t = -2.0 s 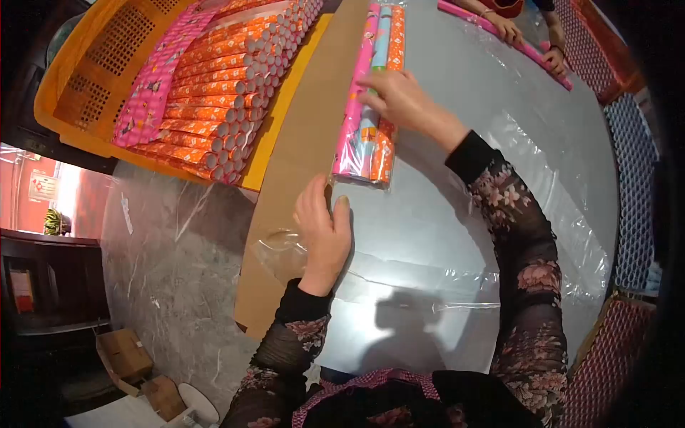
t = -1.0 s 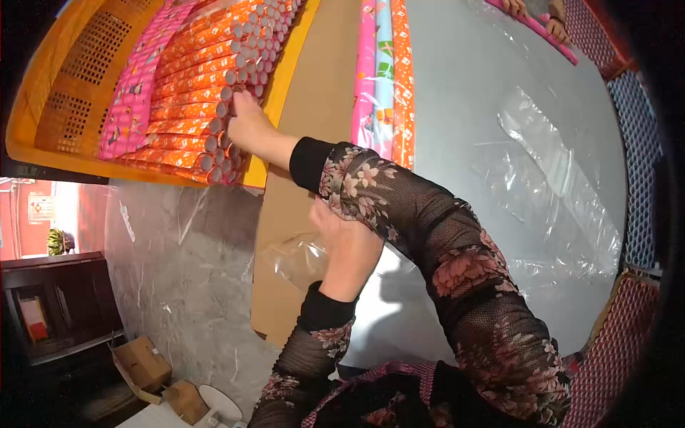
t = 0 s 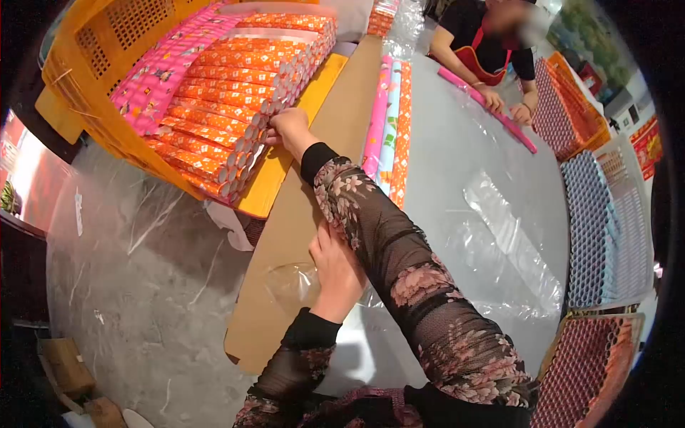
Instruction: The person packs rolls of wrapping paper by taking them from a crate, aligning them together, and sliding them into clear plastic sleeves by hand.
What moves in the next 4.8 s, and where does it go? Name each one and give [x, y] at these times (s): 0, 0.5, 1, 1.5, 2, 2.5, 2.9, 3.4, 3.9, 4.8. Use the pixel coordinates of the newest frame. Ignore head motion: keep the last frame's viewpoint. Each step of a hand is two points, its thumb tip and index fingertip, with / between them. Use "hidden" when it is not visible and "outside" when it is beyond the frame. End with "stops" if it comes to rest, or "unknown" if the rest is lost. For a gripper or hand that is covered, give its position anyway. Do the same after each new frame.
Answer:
pink wrapping paper roll: hidden hidden [281, 115] [279, 117] [284, 122] [284, 121] [283, 118] [286, 112] [361, 142] [452, 331]
left hand: [368, 253]/[348, 218] [363, 251]/[341, 218] [362, 245]/[345, 216] [364, 245]/[347, 216] [364, 243]/[347, 217] [364, 242]/[349, 218] [365, 243]/[349, 218] [364, 242]/[348, 217] [362, 238]/[348, 215] [323, 171]/[332, 172]
right hand: [270, 119]/[271, 114] [278, 113]/[274, 113] [286, 114]/[284, 112] [317, 123]/[317, 125] [343, 130]/[347, 135] [324, 142]/[333, 123] [324, 139]/[326, 131] [355, 135]/[355, 127] [428, 174]/[433, 177] [490, 397]/[481, 392]

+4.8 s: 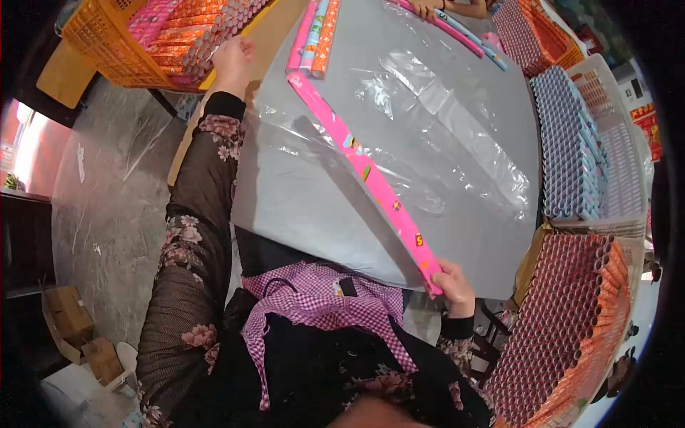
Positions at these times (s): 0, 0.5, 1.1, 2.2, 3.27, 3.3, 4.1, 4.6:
pink wrapping paper roll: [370, 177] [368, 210] [378, 219] [402, 237] [410, 200] stops
clear plastic sleeve: [348, 134] [348, 134] [348, 134] [357, 136] [339, 113] stops
left hand: [237, 36]/[245, 38] [307, 113]/[307, 95] [355, 195]/[367, 188] [352, 163]/[355, 152] outside outside [424, 406]/[437, 393] [448, 415]/[457, 403]
right hand: [433, 278]/[422, 270] [420, 293]/[414, 294] [424, 292]/[410, 294] [433, 264]/[438, 245] [444, 229]/[449, 212] stops

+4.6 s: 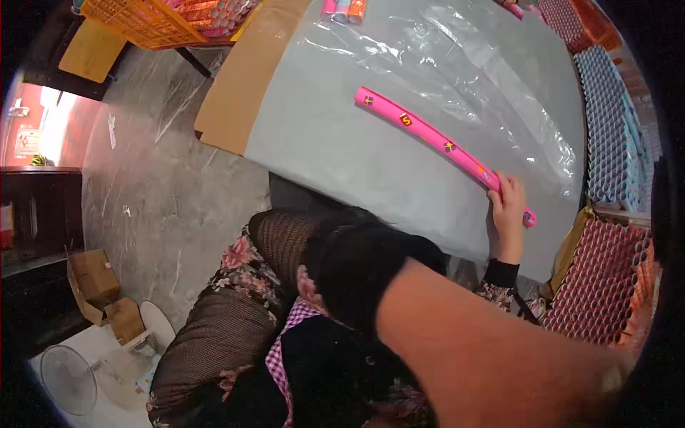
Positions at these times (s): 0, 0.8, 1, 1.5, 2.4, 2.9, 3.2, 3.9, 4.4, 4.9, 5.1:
pink wrapping paper roll: [453, 152] [459, 155] [459, 156] [474, 164] [472, 166] [480, 149] [478, 148] [482, 149] [476, 154] stops
left hand: [492, 419]/[503, 401] [379, 100]/[381, 82] [371, 103]/[376, 93] [374, 103]/[379, 94] [370, 102]/[375, 93] [383, 106]/[389, 96] unknown
right hand: [493, 191]/[498, 171] [491, 192]/[499, 173] [492, 191]/[497, 173] [404, 135]/[414, 105] [496, 196]/[506, 184] [508, 173]/[514, 166] [507, 172]/[513, 161] [562, 177]/[562, 169] [630, 206]/[622, 205] [627, 194]/[623, 198] [626, 191]/[623, 194]

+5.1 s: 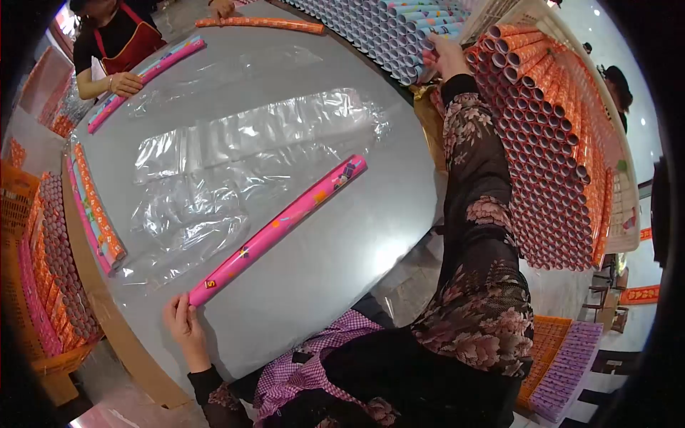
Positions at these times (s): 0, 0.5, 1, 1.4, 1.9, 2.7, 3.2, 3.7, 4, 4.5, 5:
pink wrapping paper roll: [279, 226] [278, 228] [274, 229] [276, 229] [275, 228] [253, 247] [258, 243] [256, 241] [255, 243] [265, 232] [258, 236]
light blue wrapping paper roll: hidden [429, 44] [431, 27] [408, 48] [397, 52] [303, 270] [283, 267] [275, 266] [268, 267] [275, 251] [269, 257]
left hand: [190, 307]/[185, 295] [190, 306]/[184, 294] [189, 306]/[184, 294] [191, 306]/[185, 294] [190, 307]/[184, 294] [192, 299]/[186, 289] [197, 295]/[191, 286] [193, 295]/[189, 282] [193, 298]/[190, 283] [215, 308]/[194, 284] [212, 307]/[194, 284]
right hand: [427, 35]/[429, 38] [403, 44]/[402, 48] [416, 44]/[400, 25] [425, 55]/[398, 46] [386, 70]/[371, 54] [275, 311]/[251, 304] [234, 319]/[220, 314] [230, 309]/[213, 304] [220, 312]/[206, 309] [216, 309]/[207, 307] [264, 277]/[252, 267]

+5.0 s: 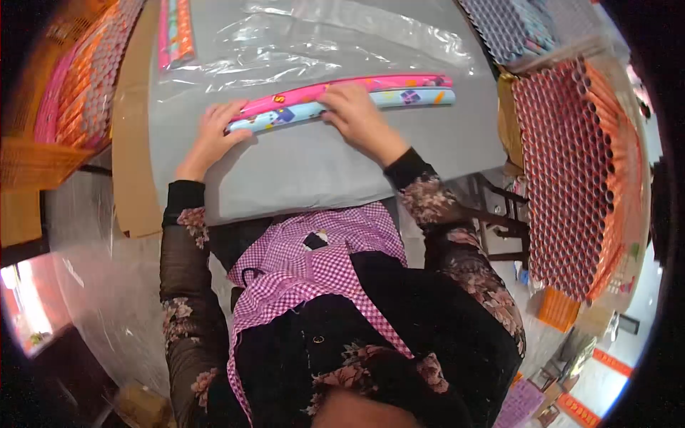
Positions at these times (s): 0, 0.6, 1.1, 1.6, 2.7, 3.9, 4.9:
pink wrapping paper roll: [337, 87] [337, 89] [334, 92] [338, 91] [319, 95] [252, 111] [244, 118]
light blue wrapping paper roll: [340, 105] [344, 105] [341, 107] [344, 106] [322, 111] [261, 123] [249, 126]
orange wrapping paper roll: hidden hidden hidden hidden [53, 79] [53, 79] [52, 103]
left hand: [247, 134]/[245, 102] [246, 135]/[246, 103] [241, 133]/[234, 96] [245, 132]/[232, 98] [249, 129]/[242, 105] [252, 131]/[242, 112] [247, 132]/[234, 111]
right hand: [326, 119]/[323, 101] [284, 130]/[267, 94] [279, 126]/[267, 99] [279, 126]/[267, 95] [257, 93]/[238, 68] [91, 71]/[93, 71] [103, 63]/[107, 61]

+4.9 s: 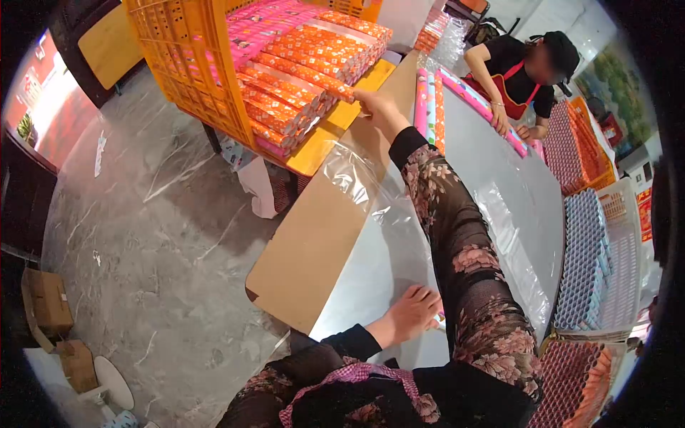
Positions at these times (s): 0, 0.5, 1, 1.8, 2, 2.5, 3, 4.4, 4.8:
pink wrapping paper roll: [442, 315] [449, 314] [455, 313] [490, 332] [487, 326] stops
light blue wrapping paper roll: [442, 324] [448, 326] [453, 327] [482, 340] [482, 338] [478, 333] stops
orange wrapping paper roll: [306, 74] [301, 72] [322, 80] [483, 307] [470, 337] [460, 368] [477, 379] [495, 376] [492, 378]
left hand: [435, 323]/[439, 303] [435, 324]/[436, 306] [435, 325]/[444, 302] [434, 320]/[443, 300] [430, 314]/[439, 295] [428, 309]/[440, 289] [424, 328]/[442, 295] stops
right hand: [353, 91]/[358, 97] [337, 88]/[338, 82] [375, 111]/[377, 111] [484, 372]/[479, 362] [472, 401]/[469, 390] [482, 420]/[480, 412] [493, 393]/[495, 384] [490, 360]/[505, 352] [474, 353]/[483, 346]

